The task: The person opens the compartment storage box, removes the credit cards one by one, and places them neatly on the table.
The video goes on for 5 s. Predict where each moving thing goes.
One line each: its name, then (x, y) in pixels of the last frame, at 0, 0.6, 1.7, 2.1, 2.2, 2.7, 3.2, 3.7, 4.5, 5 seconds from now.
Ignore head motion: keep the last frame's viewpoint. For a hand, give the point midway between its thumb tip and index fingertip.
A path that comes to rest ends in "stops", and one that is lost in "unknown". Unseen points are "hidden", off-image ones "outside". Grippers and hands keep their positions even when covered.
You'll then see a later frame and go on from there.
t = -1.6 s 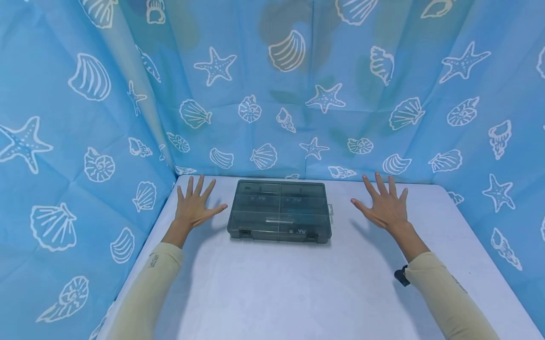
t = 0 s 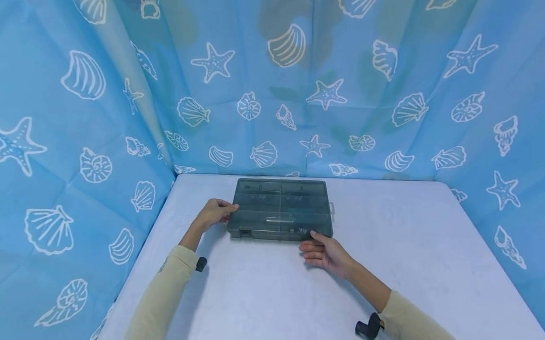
translucent gray compartment storage box: (280, 209) (280, 209) (280, 211) (281, 209) (281, 208) (280, 210) (280, 208) (282, 195) (282, 190) (282, 190)
left hand: (241, 205) (241, 204) (242, 205) (241, 205) (241, 205) (242, 205) (236, 187) (238, 155) (240, 160) (235, 196)
right hand: (309, 235) (286, 244) (247, 238) (241, 235) (256, 225) (328, 214) (336, 193) (342, 152) (326, 156) (309, 181)

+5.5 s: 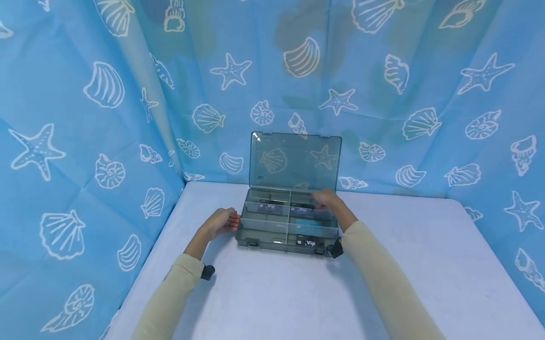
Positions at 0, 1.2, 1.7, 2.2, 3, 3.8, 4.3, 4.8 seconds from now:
black VIP card: (305, 209) (329, 193) (356, 202) (357, 211) stops
right hand: (319, 194) (343, 189) (371, 197) (371, 207) (365, 206) (319, 214) stops

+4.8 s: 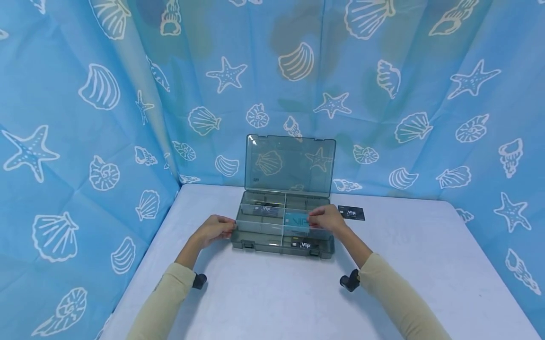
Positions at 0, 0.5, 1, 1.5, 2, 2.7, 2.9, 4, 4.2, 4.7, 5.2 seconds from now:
teal VIP card: (297, 222) (298, 218) (333, 209) (356, 225) stops
right hand: (311, 215) (314, 211) (348, 201) (370, 216) (363, 224) (362, 222) (362, 222) (311, 237) (309, 235) (313, 229) (307, 231)

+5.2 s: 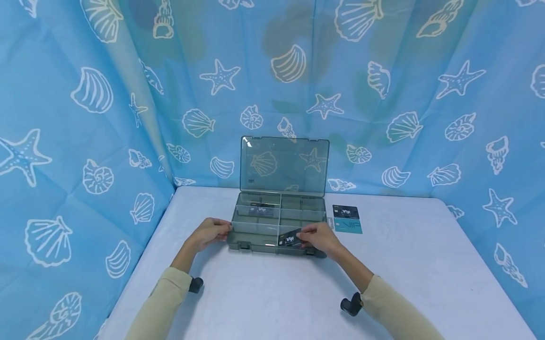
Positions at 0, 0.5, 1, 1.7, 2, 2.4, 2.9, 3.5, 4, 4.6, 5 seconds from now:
black VIP card: (290, 239) (323, 226) (349, 237) stops
black VIP card: (261, 210) (261, 210) (261, 210) (261, 210) (261, 210) (261, 210) (261, 210) (261, 210) (254, 206) (252, 203) (259, 195)
right hand: (302, 231) (336, 221) (362, 231) (363, 238) (363, 238) (364, 236) (316, 190) (266, 187) (269, 190) (263, 198) (275, 190)

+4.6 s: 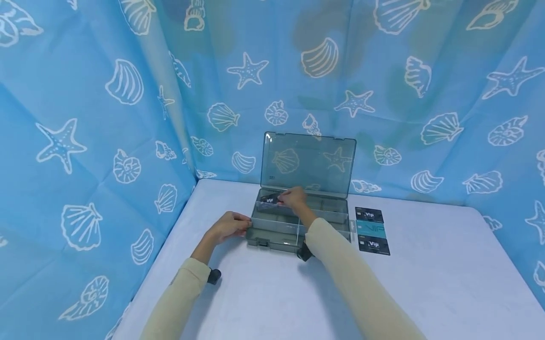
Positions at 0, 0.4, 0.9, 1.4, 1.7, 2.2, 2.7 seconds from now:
black VIP card: (272, 200) (280, 193) (337, 205) (378, 245) (378, 261) (377, 263) hidden
right hand: (283, 196) (296, 189) (354, 201) (394, 241) (395, 257) (391, 262) unknown

